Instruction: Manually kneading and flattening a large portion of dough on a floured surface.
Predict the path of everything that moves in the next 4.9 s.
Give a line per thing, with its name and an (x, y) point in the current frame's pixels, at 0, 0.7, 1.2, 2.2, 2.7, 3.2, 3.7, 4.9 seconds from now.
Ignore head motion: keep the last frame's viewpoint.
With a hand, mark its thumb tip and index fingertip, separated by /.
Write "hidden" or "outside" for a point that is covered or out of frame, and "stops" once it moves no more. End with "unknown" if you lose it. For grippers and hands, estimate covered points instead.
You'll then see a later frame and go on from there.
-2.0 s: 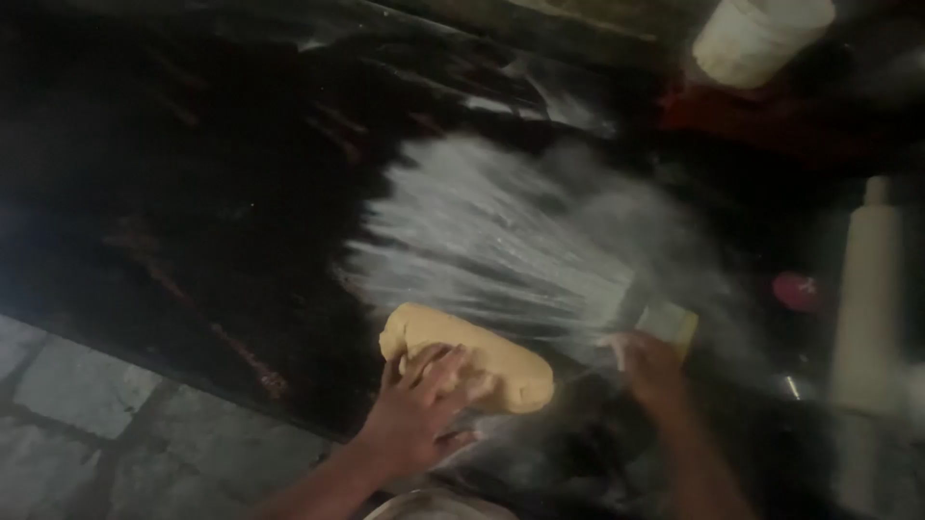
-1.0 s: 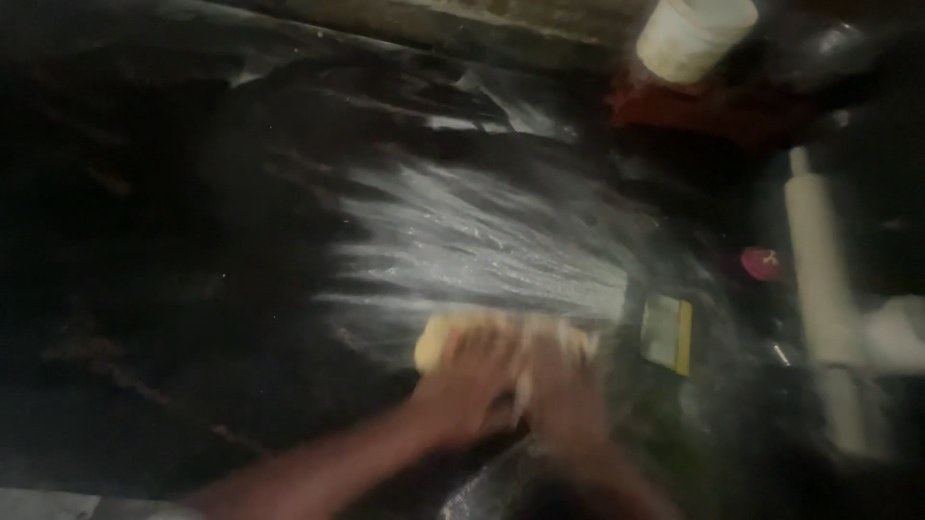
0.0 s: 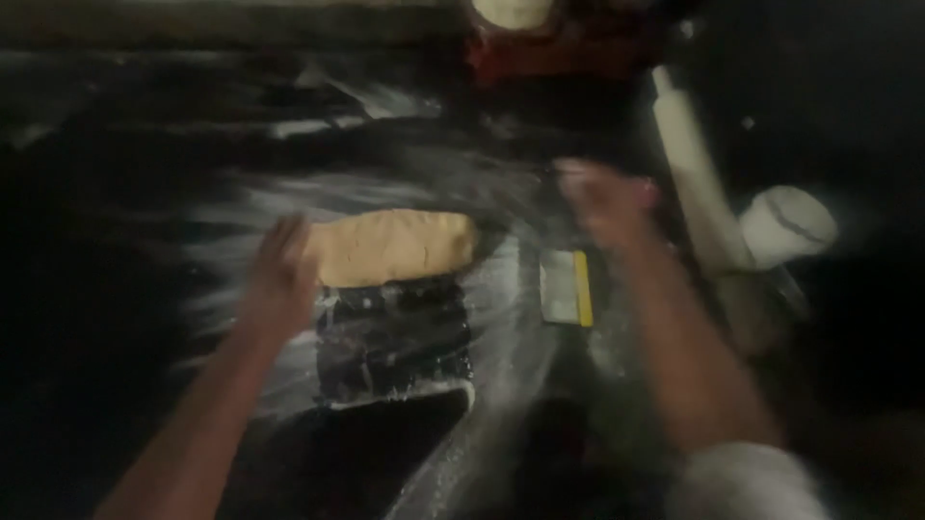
yellow dough: (390, 247) (427, 253) (427, 253) (421, 219) (434, 239) (440, 299) (428, 294) (458, 305)
left hand: (313, 257)/(309, 222) outside/(531, 499) (327, 392)/(287, 350) (447, 196)/(448, 181) (414, 249)/(432, 218) (451, 396)/(442, 327) (453, 354)/(439, 315) (272, 339)/(292, 311)
right hand: (575, 185)/(572, 169) (539, 333)/(528, 315) (507, 414)/(498, 395) (446, 198)/(446, 176) (477, 259)/(476, 218) (483, 364)/(475, 319) (442, 351)/(447, 298) (417, 251)/(413, 218)

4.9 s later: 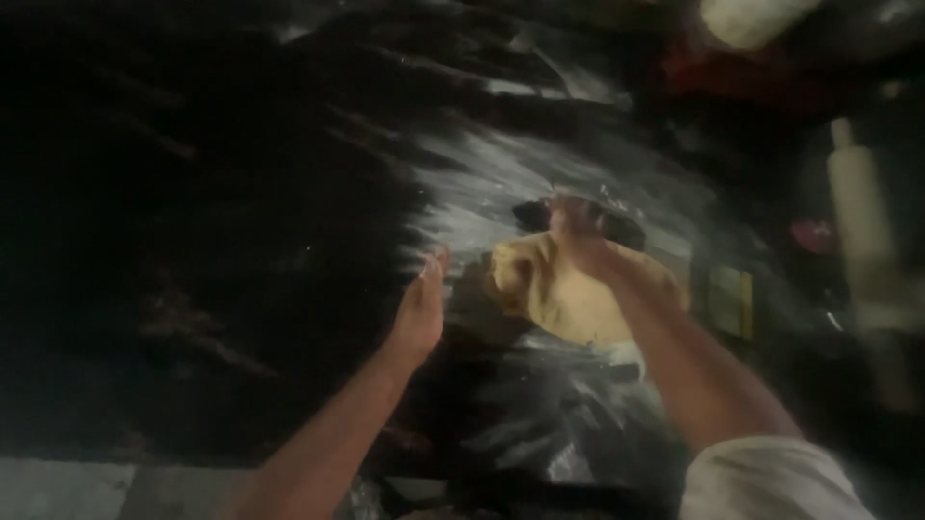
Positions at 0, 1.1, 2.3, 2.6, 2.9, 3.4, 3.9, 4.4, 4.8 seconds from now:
yellow dough: (585, 289) (578, 293) (561, 303) (564, 298) (582, 280) (603, 295) (600, 306) (587, 319) (562, 336)
left hand: (428, 270)/(441, 253) (471, 247)/(468, 219) (650, 294)/(637, 262) (634, 338)/(619, 296) (637, 373)/(622, 321) (623, 367)/(593, 336) (564, 366)/(541, 322) (478, 281)/(484, 276) (431, 250)/(451, 252)
right hand: (560, 228)/(563, 196) (525, 242)/(531, 206) (630, 293)/(643, 252) (612, 331)/(617, 295) (617, 367)/(623, 321) (605, 368)/(607, 335) (540, 369)/(540, 331) (532, 319)/(542, 289) (544, 291)/(541, 269)

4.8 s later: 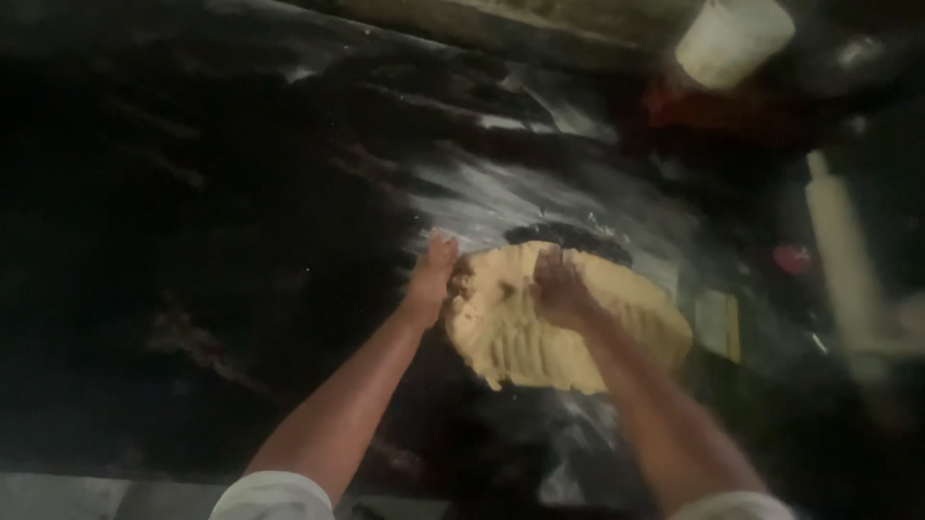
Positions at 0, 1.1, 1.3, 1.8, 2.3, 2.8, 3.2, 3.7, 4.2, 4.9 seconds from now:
yellow dough: (567, 318) (582, 285) (581, 274) (582, 285) (586, 288) (566, 270) (553, 281) (538, 273) (544, 244) (555, 251)
left hand: (441, 234)/(460, 238) (422, 268)/(453, 258) (414, 269)/(436, 259) (427, 270)/(440, 259) (553, 277)/(544, 253) (593, 221)/(565, 233) (603, 223)/(594, 217) (611, 221)/(600, 209) (643, 260)/(623, 251) (634, 316)/(615, 297)
right hand: (549, 277)/(547, 256) (482, 221)/(486, 221) (476, 266)/(480, 244) (465, 308)/(462, 283) (544, 295)/(544, 261) (572, 245)/(570, 246) (585, 252)/(584, 225) (593, 266)/(600, 235) (624, 280)/(616, 236) (624, 324)/(615, 301)

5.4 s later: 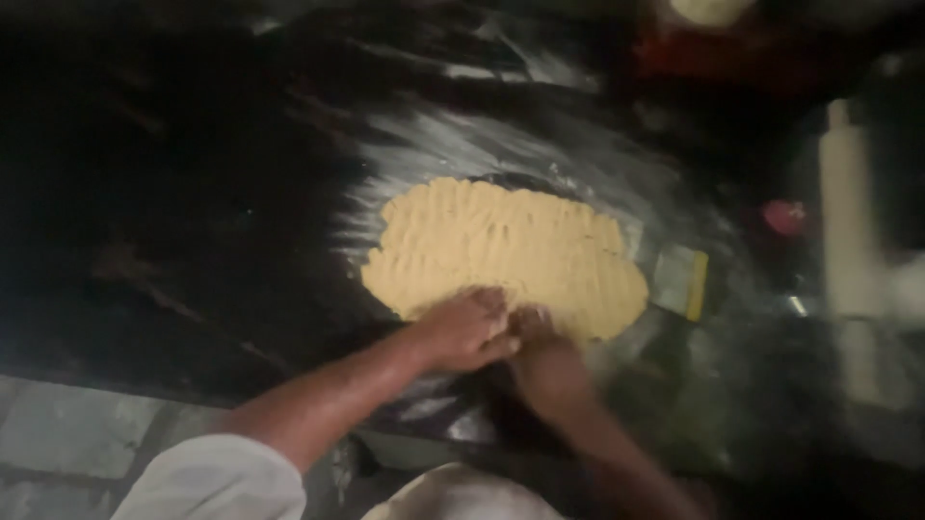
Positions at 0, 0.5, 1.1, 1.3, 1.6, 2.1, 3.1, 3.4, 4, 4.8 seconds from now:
yellow dough: (503, 260) (506, 248) (508, 260) (510, 273) (515, 271) (511, 285) (469, 288) (465, 296) (442, 281) (443, 278)
left hand: (516, 344)/(506, 306) (476, 349)/(472, 315) (424, 338)/(427, 303) (407, 326)/(414, 290) (368, 258)/(391, 242) (352, 262)/(369, 239) (464, 201)/(462, 195) (473, 209)/(471, 192) (496, 221)/(494, 212) (486, 240)/(488, 232)
right hand: (516, 354)/(522, 326) (484, 345)/(488, 322) (432, 343)/(439, 311) (407, 348)/(423, 311) (407, 307)/(418, 273) (420, 249)/(429, 223) (452, 240)/(466, 198) (478, 230)/(488, 213) (516, 213)/(524, 198) (491, 285)/(498, 265)

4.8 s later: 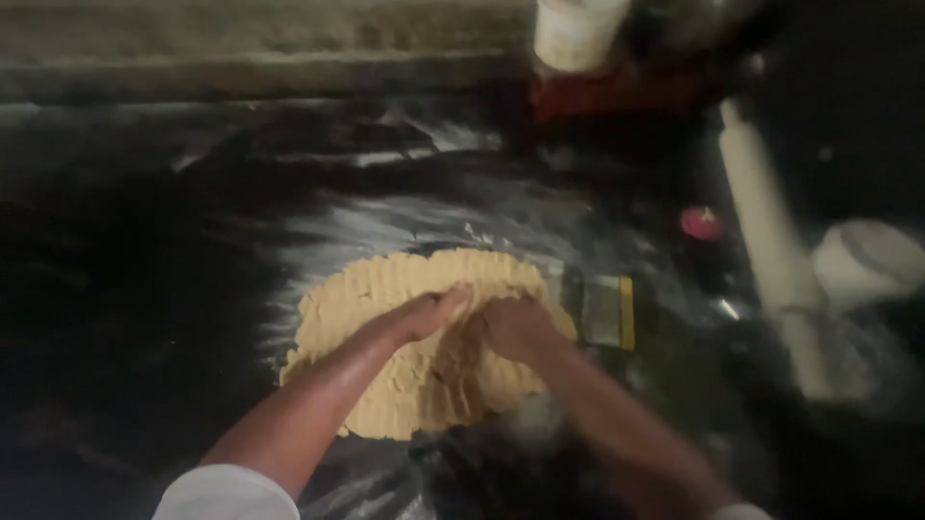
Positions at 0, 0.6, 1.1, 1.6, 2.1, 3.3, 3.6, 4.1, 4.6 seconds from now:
yellow dough: (428, 342) (432, 348) (427, 375) (423, 345) (417, 339) (409, 335) (414, 340) (431, 354) (437, 337)
left hand: (464, 299)/(466, 292) (440, 287)/(432, 284) (468, 300)/(465, 294) (520, 343)/(519, 320) (549, 338)/(546, 320) (550, 369)/(546, 355) (559, 399)/(551, 385) (547, 407)/(545, 398) (493, 361)/(484, 331)
right hand: (475, 341)/(479, 322) (447, 319)/(443, 302) (480, 296)/(476, 276) (580, 288)/(564, 274) (581, 277)/(548, 260) (587, 301)/(552, 282) (587, 303)/(552, 282) (600, 322)/(574, 308) (537, 337)/(537, 312)

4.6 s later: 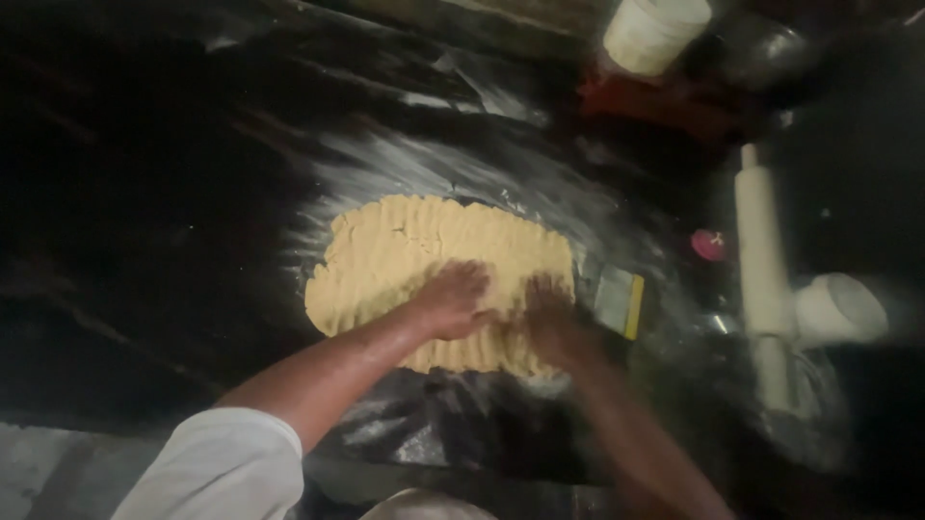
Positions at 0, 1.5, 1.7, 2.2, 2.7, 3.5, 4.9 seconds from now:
yellow dough: (441, 286) (430, 279) (427, 288) (429, 277) (444, 281) (467, 293) (482, 301)
left hand: (498, 316)/(491, 288) (532, 265)/(523, 237) (526, 306)/(516, 266) (522, 366)/(523, 325) (525, 396)/(510, 354) (458, 371)/(459, 331) (343, 289)/(347, 265)
right hand: (535, 305)/(538, 282) (531, 266)/(530, 248) (527, 289)/(530, 263) (517, 361)/(517, 317) (517, 394)/(516, 352) (458, 373)/(466, 349) (448, 252)/(452, 239)

